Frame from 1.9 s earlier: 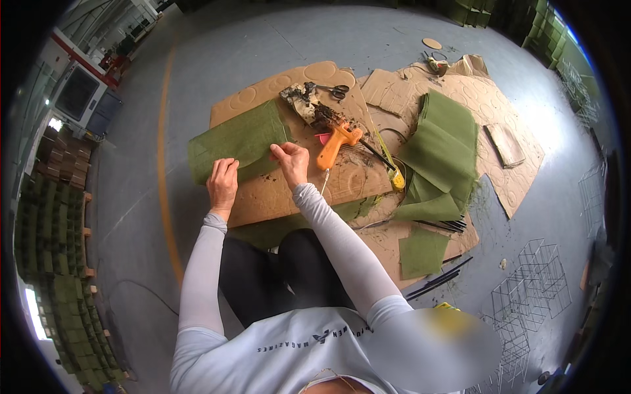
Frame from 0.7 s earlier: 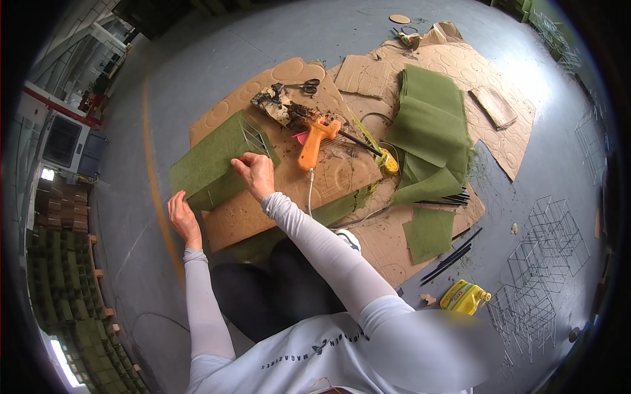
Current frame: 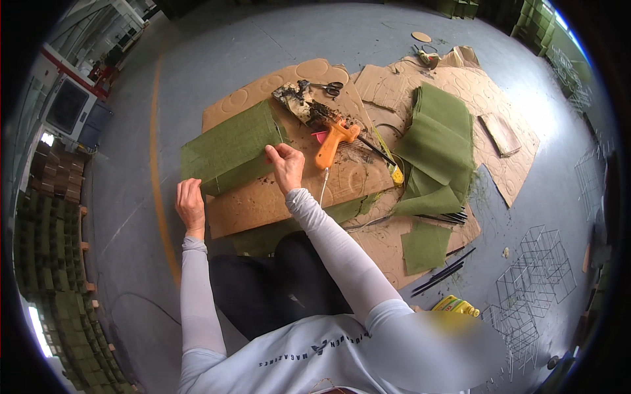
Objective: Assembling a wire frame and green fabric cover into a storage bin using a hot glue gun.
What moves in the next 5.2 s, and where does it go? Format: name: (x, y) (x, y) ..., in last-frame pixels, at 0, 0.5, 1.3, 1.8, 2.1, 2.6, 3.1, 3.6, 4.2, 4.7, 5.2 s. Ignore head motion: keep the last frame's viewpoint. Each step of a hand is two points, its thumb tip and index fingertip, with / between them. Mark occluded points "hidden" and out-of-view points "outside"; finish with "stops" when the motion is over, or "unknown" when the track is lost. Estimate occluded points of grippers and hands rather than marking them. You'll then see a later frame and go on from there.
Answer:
green fabric cover on wire frame: (233, 148) (234, 148) (230, 151) (232, 149) (234, 150) (235, 151) (236, 152) (227, 152) (248, 144) (236, 153) (236, 147)
left hand: (197, 185)/(198, 181) (199, 187)/(200, 183) (196, 191)/(204, 194) (201, 185)/(210, 186) (200, 181)/(206, 185) (203, 185)/(202, 188) (204, 187)/(200, 188) (198, 188)/(188, 190) (211, 179)/(201, 173) (201, 190)/(187, 181) (246, 168)/(240, 133)
right hand: (269, 147)/(269, 155) (274, 145)/(275, 152) (289, 139)/(290, 145) (291, 139)/(292, 143) (288, 140)/(289, 147) (285, 143)/(284, 150) (284, 147)/(283, 152) (278, 145)/(279, 148) (304, 138)/(302, 135) (281, 146)/(282, 153) (280, 147)/(281, 154)

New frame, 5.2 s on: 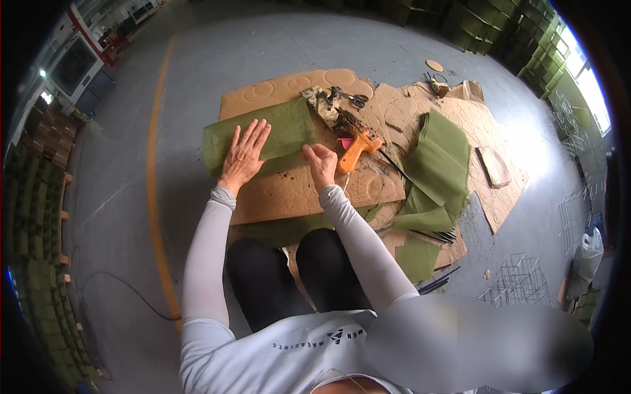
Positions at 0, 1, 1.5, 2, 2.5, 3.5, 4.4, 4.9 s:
orange hot glue gun: (359, 144) (372, 126) (382, 143) (306, 194) (294, 190) (305, 188) (320, 187) (328, 187)
left hand: (265, 160)/(269, 125) (261, 152)/(279, 134) (263, 152)/(268, 138) (250, 136)/(255, 139) (245, 132)/(252, 139) (246, 133)/(242, 147) stops
right hand: (305, 146)/(303, 153) (368, 146)/(368, 144) (365, 158)/(370, 136) (291, 214)/(292, 200) (279, 210)/(281, 196) (291, 207)/(294, 193) (304, 204)/(308, 191) (311, 201)/(315, 189)

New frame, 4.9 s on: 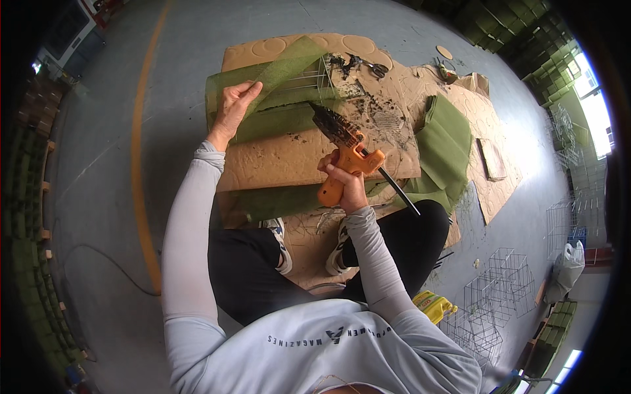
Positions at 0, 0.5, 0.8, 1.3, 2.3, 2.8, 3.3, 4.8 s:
orange hot glue gun: (350, 154) (357, 156) (357, 154) (352, 154) (366, 153) (366, 154) (355, 156) (347, 156)
right hand: (329, 168)/(333, 155) (336, 167)/(341, 154) (335, 168)/(339, 155) (331, 169)/(335, 156) (344, 164)/(349, 153) (343, 165)/(348, 153) (334, 168)/(338, 155) (325, 168)/(330, 156)

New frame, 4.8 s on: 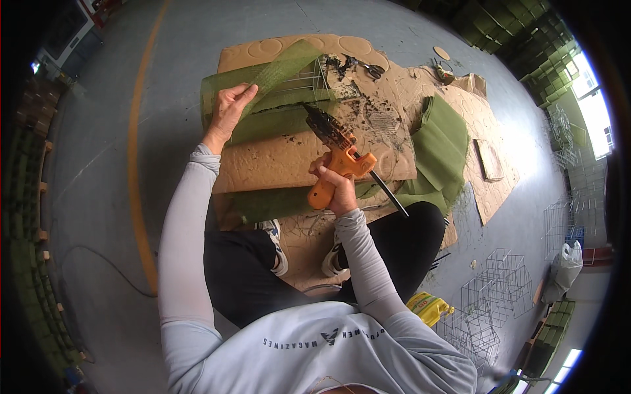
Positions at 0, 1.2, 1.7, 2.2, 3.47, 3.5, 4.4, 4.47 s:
orange hot glue gun: (341, 158) (324, 156) (304, 156) (338, 159) (357, 159) (356, 158) (363, 158) (373, 153)
right hand: (319, 169)/(324, 157) (304, 172)/(308, 160) (285, 176)/(288, 164) (315, 172)/(320, 160) (336, 168)/(341, 155) (335, 168)/(340, 156) (342, 166)/(345, 151) (351, 160)/(354, 147)

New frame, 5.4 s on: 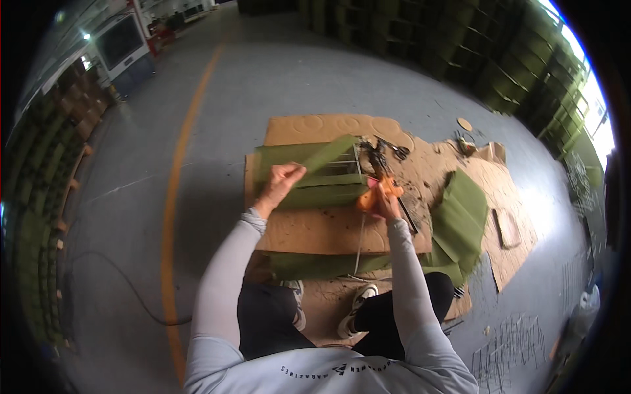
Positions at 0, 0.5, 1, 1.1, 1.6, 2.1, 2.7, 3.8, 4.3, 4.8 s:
green fabric cover on wire frame: (310, 173) (292, 177) (295, 177) (296, 177) stops
orange hot glue gun: (383, 187) (365, 190) stops
left hand: (289, 174)/(288, 183) (289, 176)/(289, 176) (294, 185)/(294, 182) (295, 187)/(295, 184) (295, 194)/(296, 189) (293, 197)/(298, 193) (292, 197)/(296, 194) (283, 196)/(288, 192) unknown
right hand: (363, 184)/(358, 194) (339, 129)/(336, 161) (342, 166)/(341, 174) (343, 173)/(343, 180) (340, 187)/(340, 191) (341, 187)/(341, 190) (340, 187)/(339, 190) (330, 187)/(330, 188) stops

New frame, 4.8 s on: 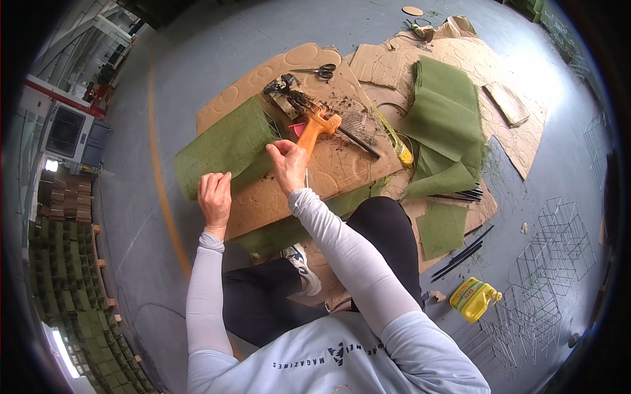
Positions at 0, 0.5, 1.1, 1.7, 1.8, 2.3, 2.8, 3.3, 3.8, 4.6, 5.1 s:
left hand: (228, 179)/(227, 175) (231, 179)/(231, 173) (263, 155)/(269, 156) (268, 150)/(275, 151) (270, 150)/(277, 151) (274, 150)/(280, 149) (268, 152)/(275, 159) (271, 151)/(278, 155) (276, 147)/(283, 156) (267, 157)/(278, 172) (266, 152)/(276, 168)
right hand: (269, 146)/(273, 147) (275, 146)/(279, 146) (279, 144)/(282, 144) (279, 146)/(282, 148) (282, 145)/(283, 147) (284, 145)/(287, 146) (280, 145)/(284, 150) (283, 145)/(289, 149) (285, 144)/(290, 148) (271, 137)/(272, 113) (265, 140)/(259, 116)

